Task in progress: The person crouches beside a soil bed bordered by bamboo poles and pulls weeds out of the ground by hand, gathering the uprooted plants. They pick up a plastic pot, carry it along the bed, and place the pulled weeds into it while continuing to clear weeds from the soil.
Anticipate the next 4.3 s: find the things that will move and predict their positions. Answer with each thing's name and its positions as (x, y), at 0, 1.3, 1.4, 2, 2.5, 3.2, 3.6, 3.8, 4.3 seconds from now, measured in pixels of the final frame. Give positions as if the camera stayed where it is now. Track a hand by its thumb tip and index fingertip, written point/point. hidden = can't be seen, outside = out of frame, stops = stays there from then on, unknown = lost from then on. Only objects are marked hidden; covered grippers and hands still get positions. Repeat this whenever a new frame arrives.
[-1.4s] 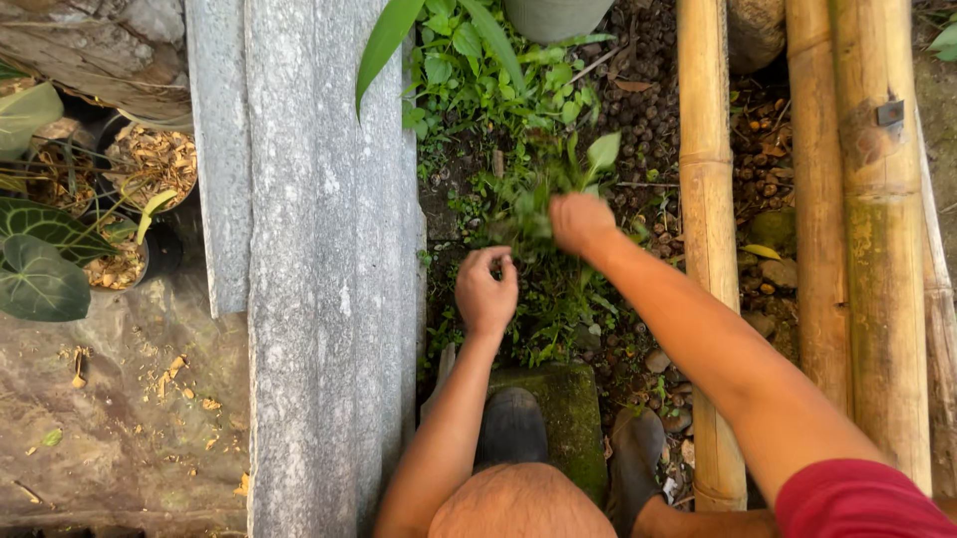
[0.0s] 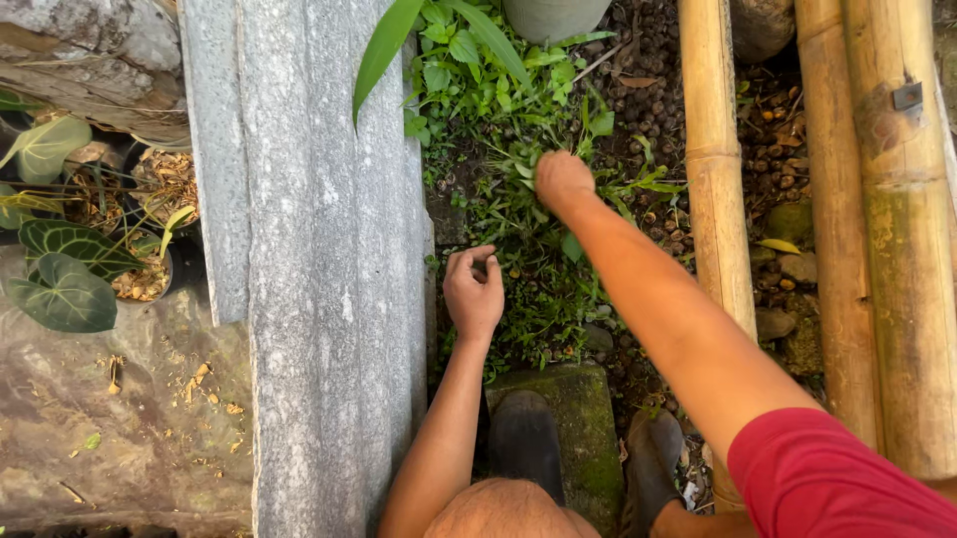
bunch of green weeds: (550, 187) (532, 270) (540, 216) (565, 192) (570, 191) (575, 180) (518, 275) (504, 269) (519, 283)
left hand: (491, 258)/(490, 250) (461, 251)/(463, 243) (469, 247)/(471, 239) (479, 259)/(480, 251) (495, 264)/(497, 257) (473, 240)/(477, 239) (519, 271)/(509, 275) (517, 283)/(503, 296) (531, 302)/(516, 304)
right hand: (548, 169)/(558, 161) (527, 284)/(535, 271) (551, 232)/(559, 215) (576, 183)/(581, 181) (577, 192)/(586, 183) (566, 178)/(567, 172) (505, 329)/(516, 302) (565, 242)/(566, 242) (547, 229)/(552, 235)

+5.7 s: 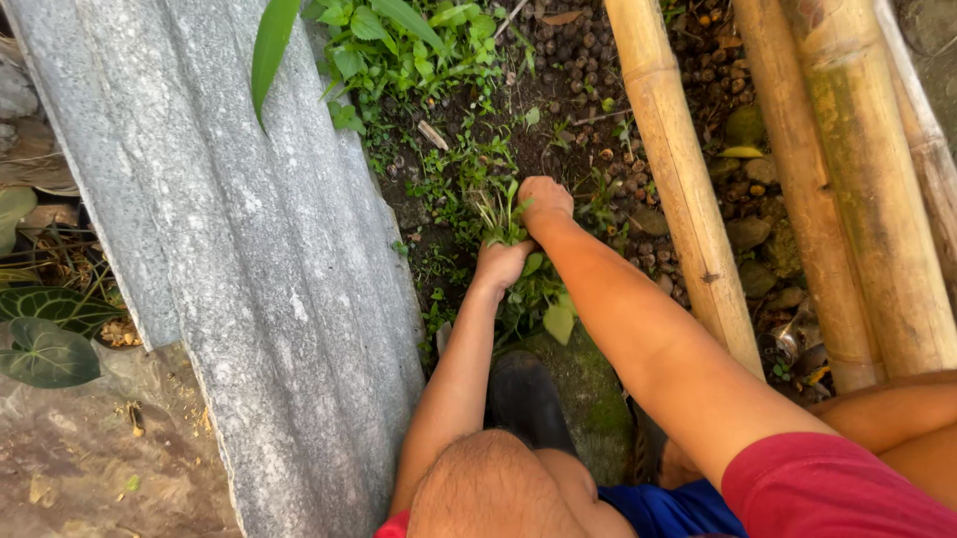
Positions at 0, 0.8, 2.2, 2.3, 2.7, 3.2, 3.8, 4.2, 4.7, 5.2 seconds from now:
bunch of green weeds: (508, 232) (494, 247) (462, 196) (463, 197) (466, 194) (468, 197) (481, 207) (480, 203) (452, 193) (436, 202)
left hand: (539, 239)/(537, 237) (523, 243)/(512, 244) (476, 214)/(458, 207) (476, 215)/(454, 205) (480, 211)/(460, 204) (482, 219)/(462, 210) (494, 229)/(473, 214) (498, 225)/(477, 217) (476, 209)/(447, 202) (460, 210)/(438, 211)
right hand: (531, 201)/(533, 200) (533, 231)/(538, 238) (529, 217)/(559, 226) (533, 228)/(551, 232) (535, 231)/(542, 234) (557, 235)/(565, 239) (528, 288)/(541, 290) (604, 221)/(624, 207) (546, 240)/(535, 225) (500, 288)/(491, 282)

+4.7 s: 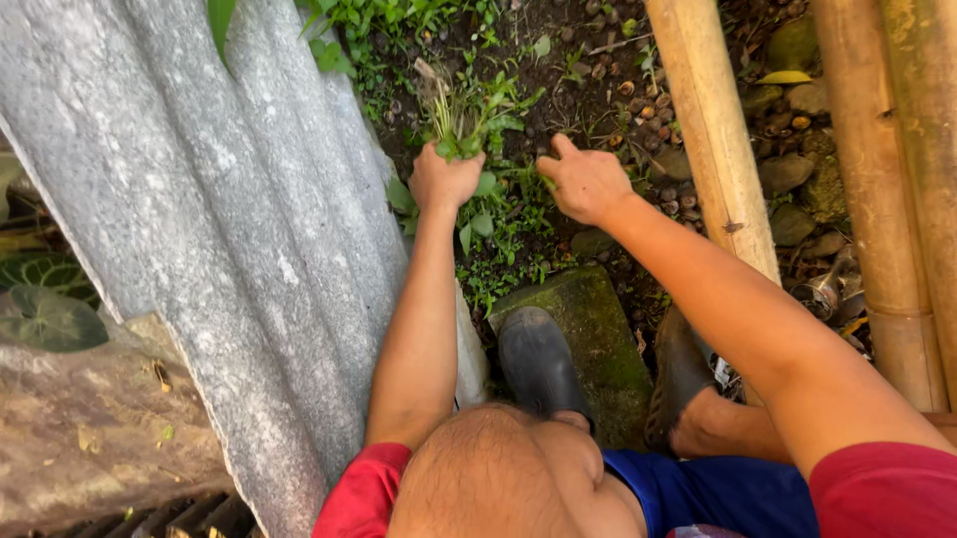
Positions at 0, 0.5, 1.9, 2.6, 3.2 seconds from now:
bunch of green weeds: (456, 138) (439, 148) hidden hidden hidden
left hand: (482, 154)/(451, 148) (465, 156)/(442, 158) (505, 150)/(470, 125) (480, 157)/(415, 108) (487, 158)/(418, 114)
right hand: (559, 186)/(547, 171) (510, 240)/(501, 233) outside outside (396, 22)/outside

